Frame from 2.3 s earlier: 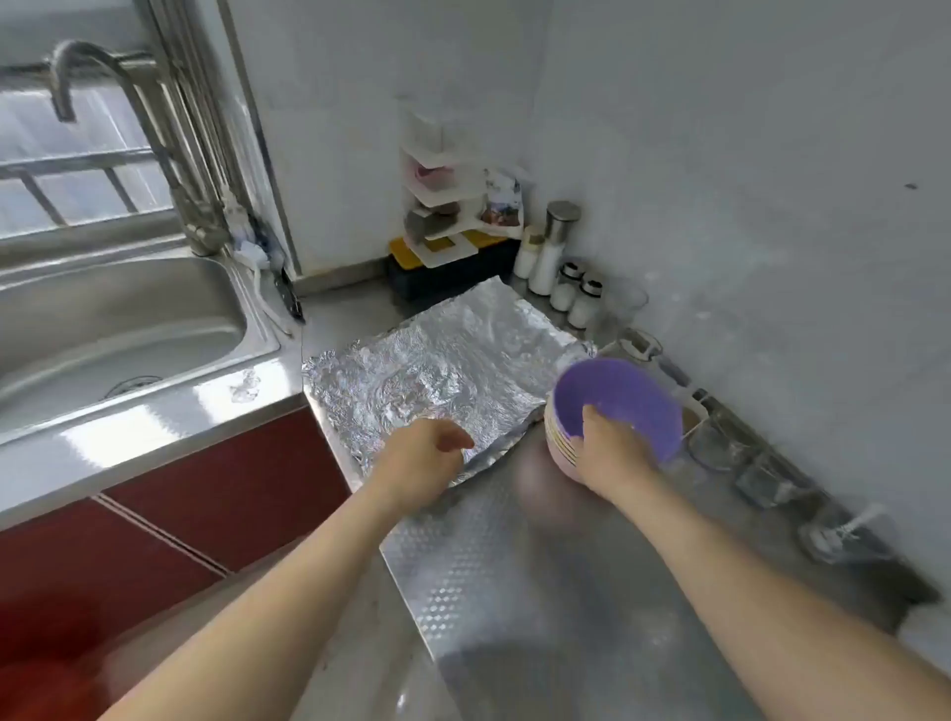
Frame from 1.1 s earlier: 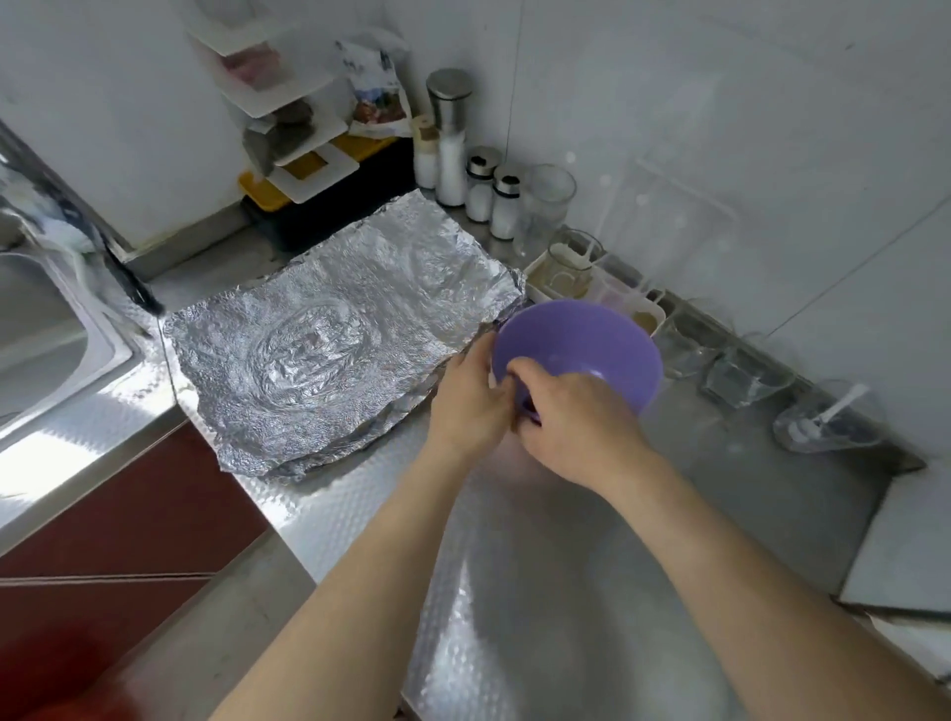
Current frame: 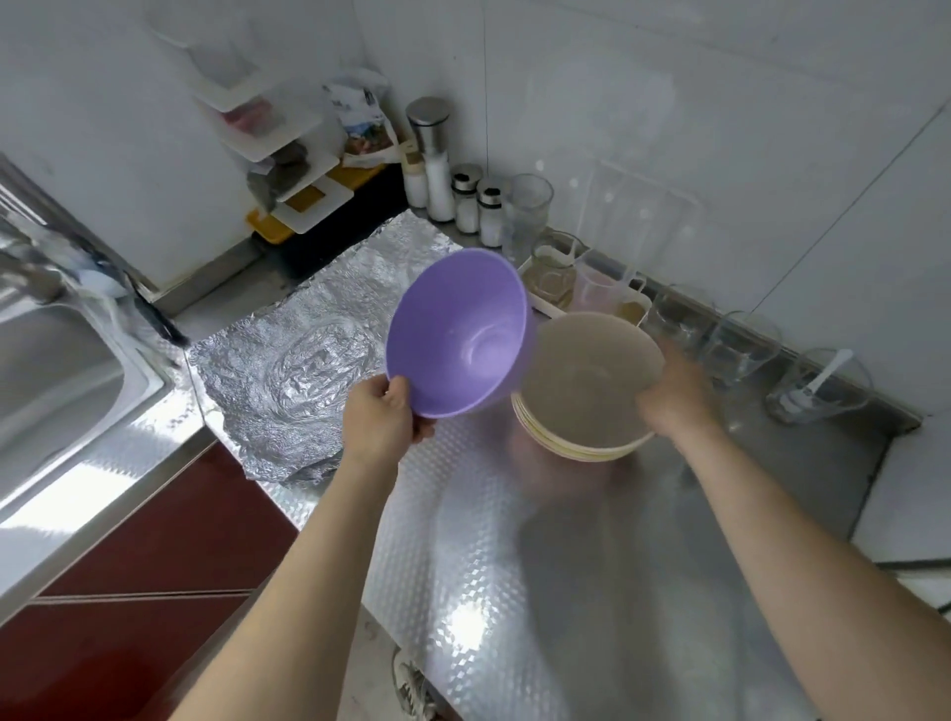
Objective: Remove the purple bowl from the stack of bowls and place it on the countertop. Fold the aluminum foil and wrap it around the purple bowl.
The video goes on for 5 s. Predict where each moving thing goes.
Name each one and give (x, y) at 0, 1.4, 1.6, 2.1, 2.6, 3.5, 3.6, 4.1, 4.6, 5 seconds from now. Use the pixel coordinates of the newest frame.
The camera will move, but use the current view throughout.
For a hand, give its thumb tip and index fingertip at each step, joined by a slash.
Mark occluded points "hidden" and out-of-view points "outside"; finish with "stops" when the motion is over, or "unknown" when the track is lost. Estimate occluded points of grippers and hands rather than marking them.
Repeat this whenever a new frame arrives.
purple bowl: (461, 333) (508, 458) (494, 458) stops
stack of pastel bowls: (587, 387) (656, 367) stops
aluminum foil sheet: (319, 357) (319, 357) (319, 357) (322, 330) (321, 333) (231, 320) (240, 339) (207, 386) (235, 373) (283, 350)
left hand: (401, 388)/(416, 403) (354, 463)/(372, 449) (343, 442)/(333, 416) (323, 434)/(319, 420) (333, 442)/(325, 420) (259, 429)/(243, 362) (242, 441)/(254, 403) (139, 511)/(159, 457) (186, 488)/(174, 452) (254, 475)/(252, 452)
right hand: (640, 390)/(631, 352) (537, 395)/(523, 377) (454, 362)/(444, 331) (385, 403)/(346, 375) (408, 352)/(398, 358) (284, 380)/(278, 392) (262, 428)/(247, 414) (394, 396)/(307, 344) (397, 373)/(342, 377) (416, 388)/(390, 385)

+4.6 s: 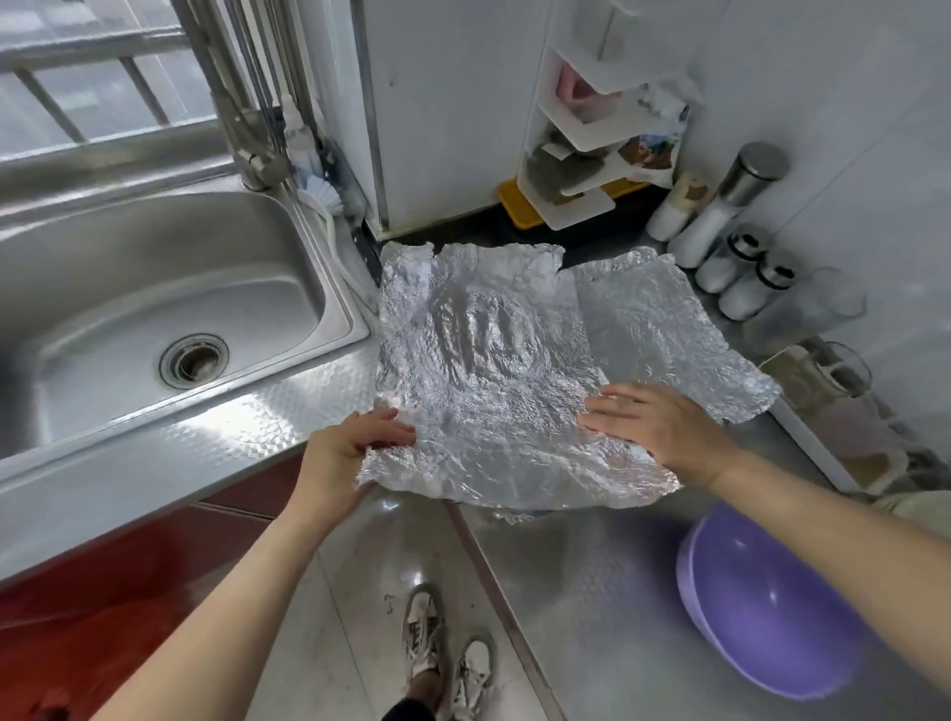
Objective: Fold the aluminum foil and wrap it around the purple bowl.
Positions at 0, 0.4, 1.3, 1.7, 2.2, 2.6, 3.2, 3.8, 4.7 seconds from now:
aluminum foil sheet: (498, 379) (535, 367) (525, 357) (526, 359) (527, 360) (524, 356) (524, 351) (531, 356) (606, 349)
pile of aluminum foil sheets: (654, 330) (654, 330) (654, 330) (654, 330) (654, 330) (654, 330) (654, 330) (654, 330) (557, 428)
left hand: (404, 478)/(414, 441) (454, 480)/(459, 454) (460, 420)/(444, 450) (455, 416)/(445, 440) (542, 402)/(528, 365) (549, 421)/(532, 369) (552, 419)/(532, 365) (543, 388)/(525, 342) (472, 336)/(436, 337)
right hand: (631, 433)/(580, 416) (644, 456)/(623, 444) (620, 397)/(633, 418) (626, 379)/(635, 394) (621, 382)/(631, 397) (627, 388)/(646, 375) (573, 377)/(596, 336) (599, 368)/(635, 330) (670, 376)/(678, 370)

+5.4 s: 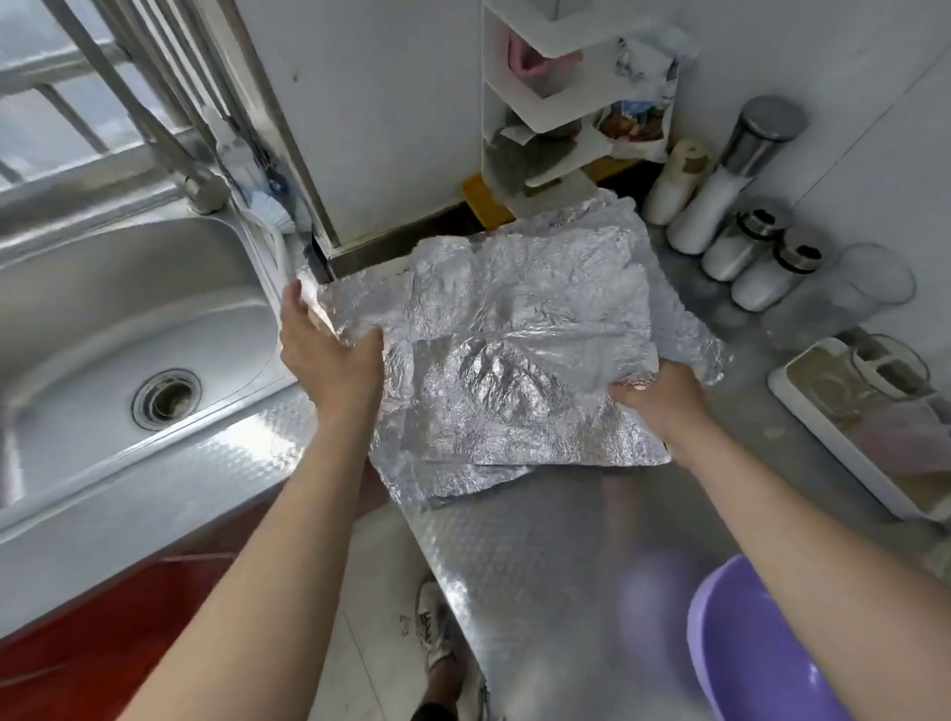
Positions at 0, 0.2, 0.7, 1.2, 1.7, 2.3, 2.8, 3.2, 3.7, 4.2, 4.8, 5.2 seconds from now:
purple bowl: (765, 654) (765, 654) (765, 654) (789, 686) (745, 483) (769, 469) (769, 469) (769, 469) (769, 469) (769, 469) (719, 522) (716, 649)
aluminum foil sheet: (535, 349) (546, 335) (534, 390) (485, 443) (482, 495) (580, 614) (614, 654) (629, 698) (635, 681) (633, 675) outside (514, 579)
pile of aluminum foil sheets: (389, 334) (578, 422) stops
left hand: (377, 328)/(303, 284) (427, 394)/(383, 368) (414, 462)/(384, 426) (378, 531)/(379, 548) (379, 589)/(376, 584) outside outside outside/(468, 720) outside/(650, 672) outside outside (464, 705)/(446, 654)
right hand: (604, 386)/(612, 365) (620, 378)/(629, 351) (663, 475)/(658, 469) (764, 579)/(761, 601) (793, 556)/(791, 523) (707, 662)/(721, 671) (762, 647)/(801, 720) (777, 708)/(799, 697) (682, 708)/(682, 622) (762, 554)/(752, 492) (748, 633)/(751, 636) outside/(734, 654)

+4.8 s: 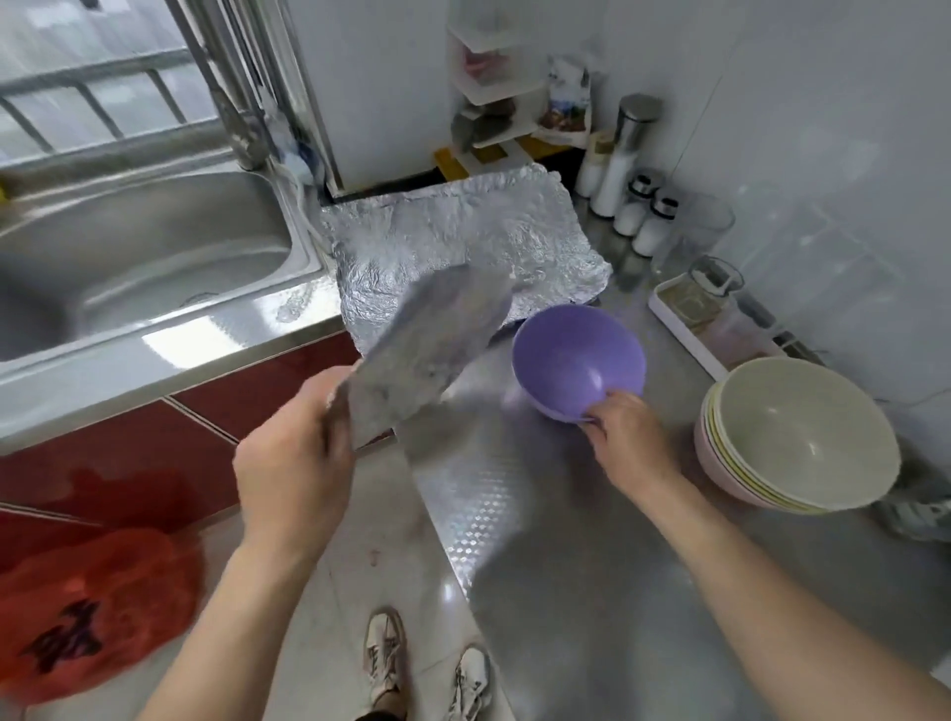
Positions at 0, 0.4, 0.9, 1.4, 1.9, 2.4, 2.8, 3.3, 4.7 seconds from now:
purple bowl: (578, 363) (543, 401) (497, 441) (497, 441) hidden hidden hidden hidden hidden
aluminum foil sheet: (428, 345) (397, 283) (482, 359) (535, 380) (499, 396) (494, 391) (503, 405) (505, 410) (499, 397)
left hand: (338, 384)/(345, 385) (361, 334)/(361, 340) (393, 385)/(395, 391) (367, 401)/(379, 400) (495, 475)/(503, 431) (470, 467)/(479, 458) (514, 484)/(501, 471) (523, 512)/(520, 475) (484, 454)/(486, 445)
right hand: (588, 432)/(590, 432) (556, 414)/(548, 394) (563, 422)/(595, 395) (617, 423)/(660, 386) (581, 440)/(618, 389) (576, 388)/(609, 367) (584, 383)/(621, 338) (588, 363)/(608, 329) (510, 457)/(522, 462)

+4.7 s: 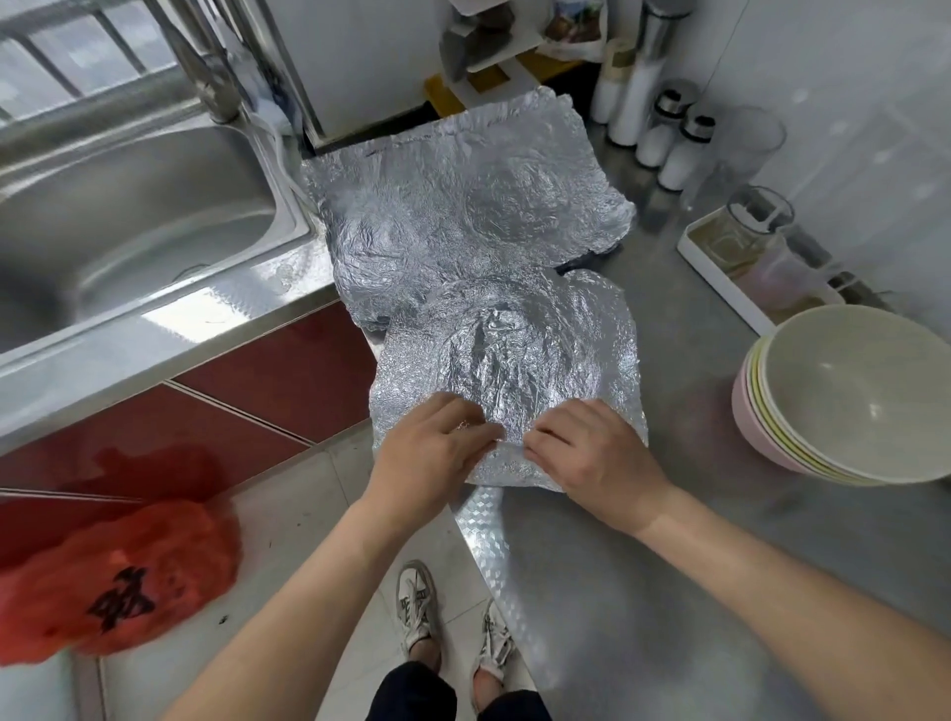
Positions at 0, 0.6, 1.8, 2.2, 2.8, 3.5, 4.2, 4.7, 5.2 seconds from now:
aluminum foil sheet: (510, 372) (540, 391) (529, 382) (535, 377) (526, 373) stops
left hand: (496, 436)/(497, 425) (555, 485)/(547, 477) (534, 457)/(541, 449) (556, 442)/(548, 429) (529, 456)/(530, 447) (557, 436)/(545, 404) (557, 463)/(541, 449) (533, 455)/(536, 453) (530, 448)/(522, 441)
right hand: (525, 438)/(538, 442) (604, 452)/(593, 466) (558, 458)/(563, 451) (618, 431)/(597, 427) (567, 454)/(565, 442) (598, 411)/(609, 427) (560, 465)/(549, 452) (569, 456)/(561, 446) (583, 454)/(570, 452)

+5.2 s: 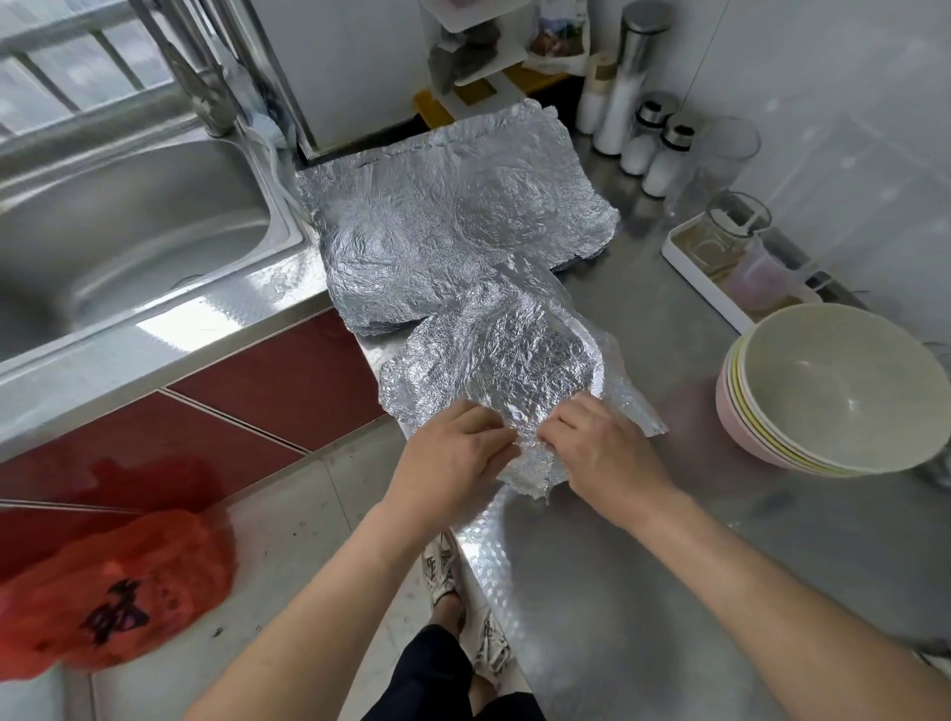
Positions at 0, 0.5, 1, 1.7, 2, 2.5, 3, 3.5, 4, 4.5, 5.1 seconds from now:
aluminum foil sheet: (513, 375) (521, 392) (527, 388) (525, 380) (521, 374) (502, 396) (504, 389) (510, 386) (509, 393) (508, 387) (510, 380)
left hand: (519, 445)/(511, 440) (546, 457)/(537, 438) (530, 458)/(530, 439) (522, 457)/(523, 448) (512, 447)/(505, 452) (512, 457)/(502, 463) (524, 457)/(509, 457) (546, 466)/(533, 464) (541, 409)/(535, 355) (514, 466)/(513, 446) (538, 451)/(524, 452)
right hand: (571, 452)/(558, 449) (577, 455)/(562, 433) (586, 448)/(572, 443) (544, 465)/(542, 441) (528, 457)/(537, 452) (554, 463)/(542, 454) (564, 459)/(552, 453) (598, 440)/(580, 436) (550, 404)/(553, 359) (540, 471)/(540, 451) (569, 462)/(560, 450)

